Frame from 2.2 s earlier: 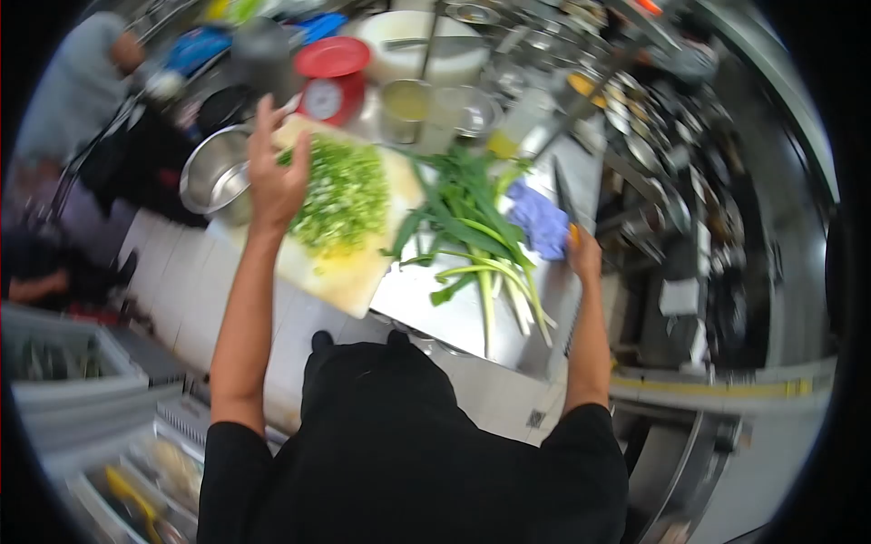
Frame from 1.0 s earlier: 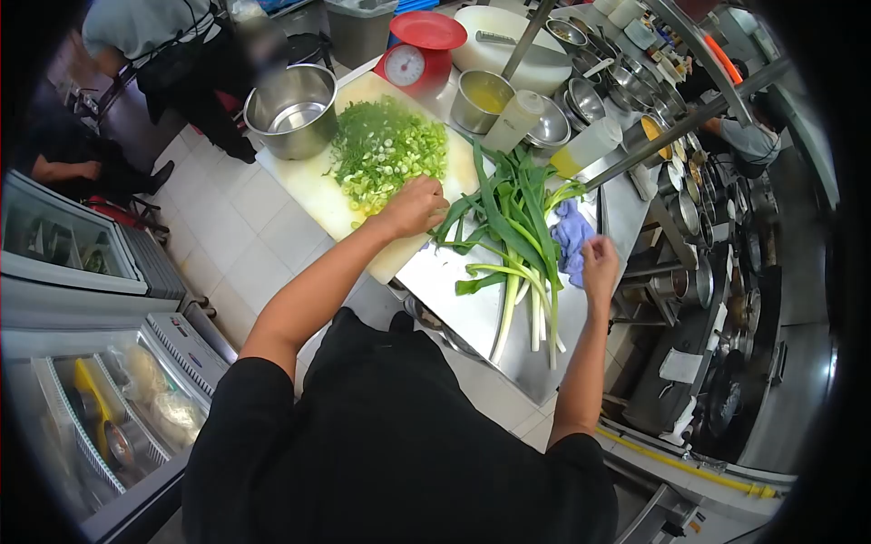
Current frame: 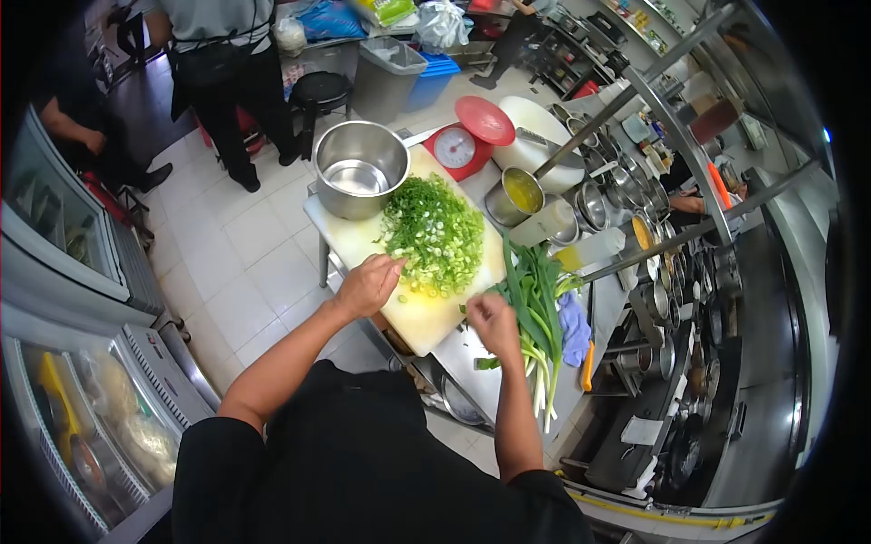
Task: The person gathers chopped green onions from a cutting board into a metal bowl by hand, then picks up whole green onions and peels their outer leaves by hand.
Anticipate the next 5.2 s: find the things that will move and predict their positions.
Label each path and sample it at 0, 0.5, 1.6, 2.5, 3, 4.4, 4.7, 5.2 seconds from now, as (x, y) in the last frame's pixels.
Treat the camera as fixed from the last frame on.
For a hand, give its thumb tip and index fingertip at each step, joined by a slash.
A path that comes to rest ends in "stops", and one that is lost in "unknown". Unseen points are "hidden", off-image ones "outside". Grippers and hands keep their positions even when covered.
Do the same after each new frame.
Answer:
steel pot: (361, 167) (361, 167) (360, 164) (343, 182) (316, 212) (304, 217) (326, 204) (358, 201)
chopped green onions: (433, 234) (433, 234) (425, 234) (404, 248) stops
left hand: (399, 272)/(404, 258) (389, 279)/(399, 249) (327, 162)/(316, 167) (296, 197)/(293, 202) (271, 232)/(267, 234) (264, 237)/(255, 245) (284, 218)/(275, 225) (313, 210)/(304, 216)
right hand: (470, 306)/(473, 304) (398, 203)/(402, 178) (440, 199)/(446, 173) (322, 165)/(329, 157) (470, 187)/(467, 180) (418, 213)/(414, 208) (428, 201)/(423, 195) (363, 185)/(358, 182)

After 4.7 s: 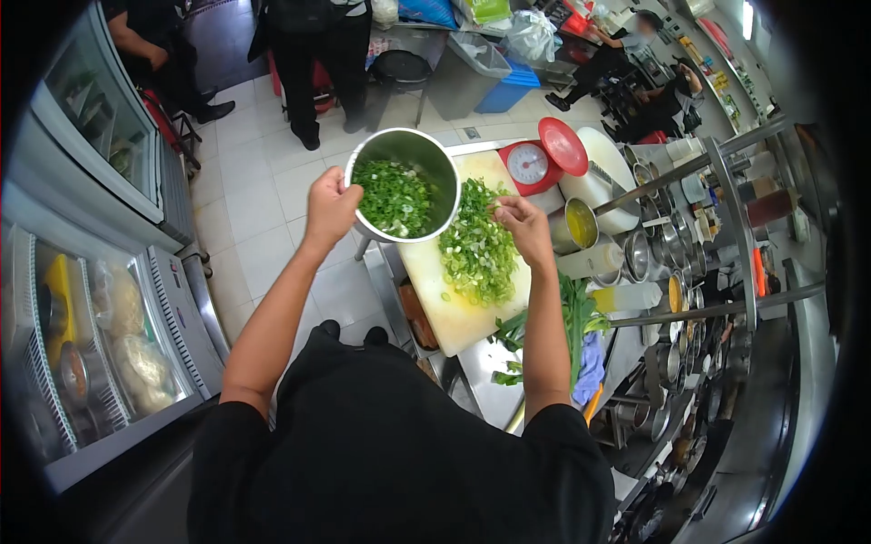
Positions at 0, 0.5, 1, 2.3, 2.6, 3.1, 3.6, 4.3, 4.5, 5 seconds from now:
steel pot: (401, 186) (432, 192) (411, 195) (438, 200) (427, 199) (416, 205) (375, 216) (381, 213) (407, 203) (416, 187)
left hand: (356, 189)/(345, 193) (387, 189)/(377, 193) (367, 192)/(357, 196) (403, 193)/(389, 198) (390, 195)/(376, 201) (378, 203)/(363, 209) (328, 228)/(328, 224) (333, 228)/(333, 225) (360, 212)/(354, 217) (370, 184)/(359, 191)
right hand: (498, 211)/(494, 204) (444, 179)/(439, 174) (429, 175)/(418, 168) (460, 181)/(456, 181) (444, 179)/(441, 180) (435, 186)/(425, 178) (523, 206)/(522, 198) (490, 221)/(488, 201) (463, 257)/(476, 213) (480, 238)/(485, 218)

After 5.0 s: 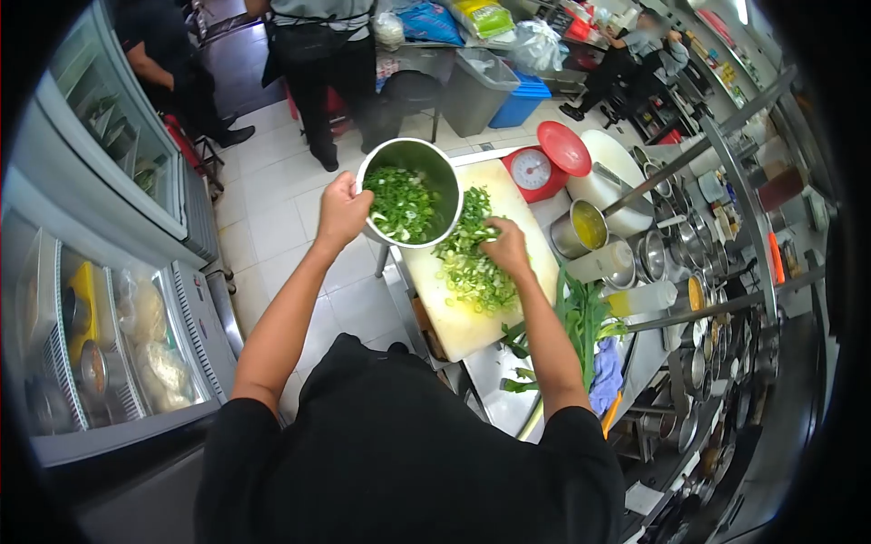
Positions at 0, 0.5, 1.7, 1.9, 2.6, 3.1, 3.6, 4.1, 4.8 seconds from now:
steel pot: (408, 193) (464, 197) (353, 208) (336, 234) (310, 292) (339, 312) (366, 313) (357, 291) (321, 261)
left hand: (365, 192)/(355, 199) (424, 182)/(413, 185) (313, 229)/(306, 228) (300, 260)/(293, 261) (286, 311)/(281, 317) (307, 319)/(298, 321) (332, 318)/(331, 317) (333, 291)/(330, 292) (295, 252)/(292, 250)
right hand: (482, 244)/(485, 223) (457, 202)/(460, 168) (488, 235)/(497, 247) (493, 200)/(498, 212) (479, 202)/(486, 207) (480, 252)/(481, 252) (529, 250)/(530, 241) (508, 238)/(507, 229) (485, 276)/(489, 269)

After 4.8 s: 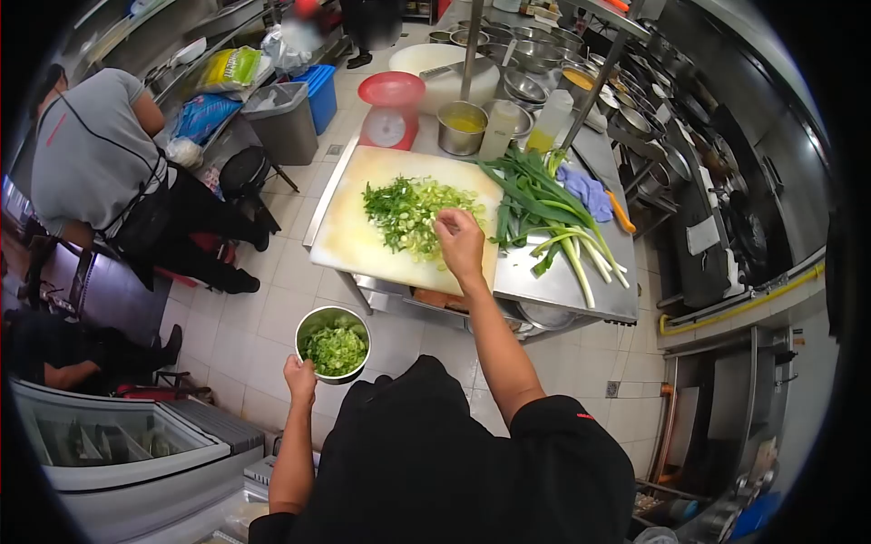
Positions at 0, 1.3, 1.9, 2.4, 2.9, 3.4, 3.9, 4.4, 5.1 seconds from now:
steel pot: (333, 345) (404, 321) (419, 306) (405, 311) (404, 308) (401, 297) (401, 298) stops
chopped green onions: (416, 216) (418, 218) (411, 217) (405, 224) (406, 218) (415, 215) (400, 220) stops
left hand: (311, 362)/(307, 363) (376, 328)/(373, 324) (390, 308)/(386, 309) (381, 307)/(377, 308) (377, 310)/(373, 313) (373, 302)/(369, 305) (374, 304)/(370, 305) stops
right hand: (447, 222)/(444, 215) (455, 201)/(455, 191) (432, 228)/(453, 214) (415, 270)/(430, 256) (433, 251)/(439, 241) (446, 179)/(449, 178) (410, 234)/(425, 216) (391, 275)/(409, 254) (427, 174)/(433, 168)

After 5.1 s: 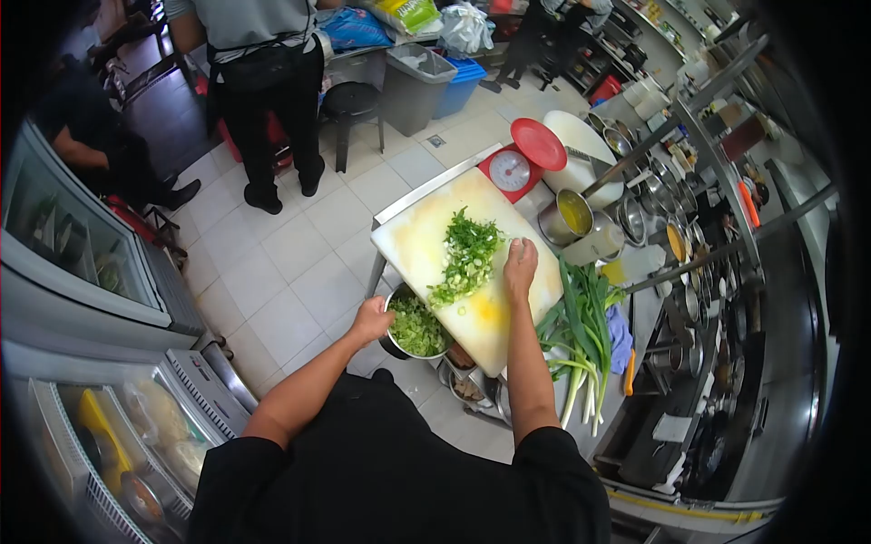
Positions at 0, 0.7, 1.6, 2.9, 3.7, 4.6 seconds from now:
steel pot: (415, 324) (418, 320) (397, 316) (404, 315) (387, 323) (398, 338)
chopped green onions: (467, 256) (457, 262) (439, 277) (437, 273) (387, 321) (400, 335)
left hand: (391, 316)/(387, 315) (393, 314)/(387, 313) (379, 310)/(374, 309) (377, 314)/(372, 314) (364, 321)/(358, 320) (377, 335)/(370, 333)
right hand: (517, 241)/(524, 238) (455, 277)/(475, 259) (403, 321)/(414, 307) (433, 269)/(438, 247) (399, 303)/(398, 296) (414, 325)/(416, 318)

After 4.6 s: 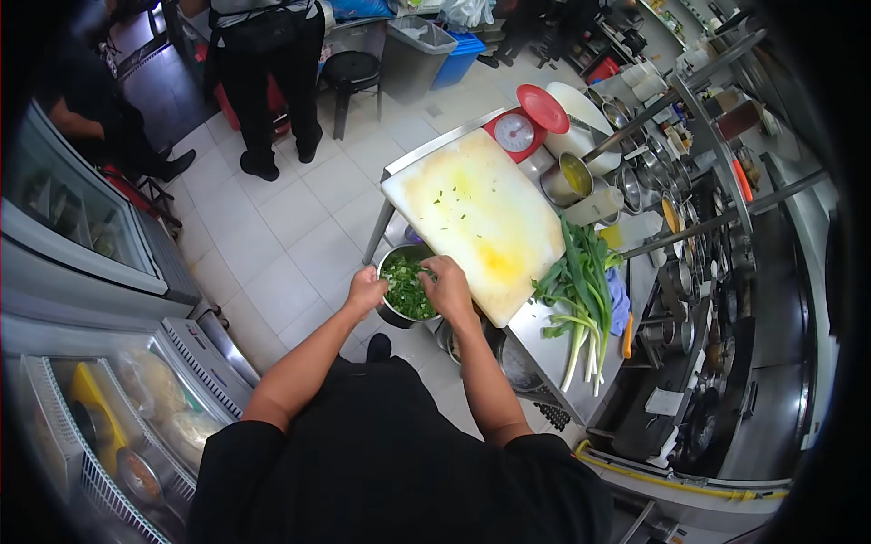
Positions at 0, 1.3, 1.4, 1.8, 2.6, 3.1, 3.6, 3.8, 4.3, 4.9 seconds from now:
steel pot: (407, 287) (401, 276) (398, 277) (386, 280) (389, 268) (409, 271) (403, 275) stops
chopped green onions: (407, 287) (405, 279) (401, 279) (386, 283) (387, 268) (409, 271) (406, 277) (408, 279) (402, 275) (401, 271)
left hand: (386, 284)/(379, 282) (378, 275)/(374, 276) (376, 276)/(370, 277) (368, 279)/(362, 282) (370, 268)/(367, 271) (379, 272)/(375, 274) (380, 275)/(377, 278) (380, 276)/(376, 277) (372, 272)/(370, 274) (373, 271)/(366, 274)
right hand: (427, 270)/(428, 263) (444, 197)/(447, 197) (437, 220)/(440, 221) (396, 272)/(396, 270) (402, 253)/(395, 246) (491, 193)/(487, 185) (461, 210)/(464, 209) (440, 246)/(438, 245) (441, 248)/(436, 242) (481, 202)/(476, 197)

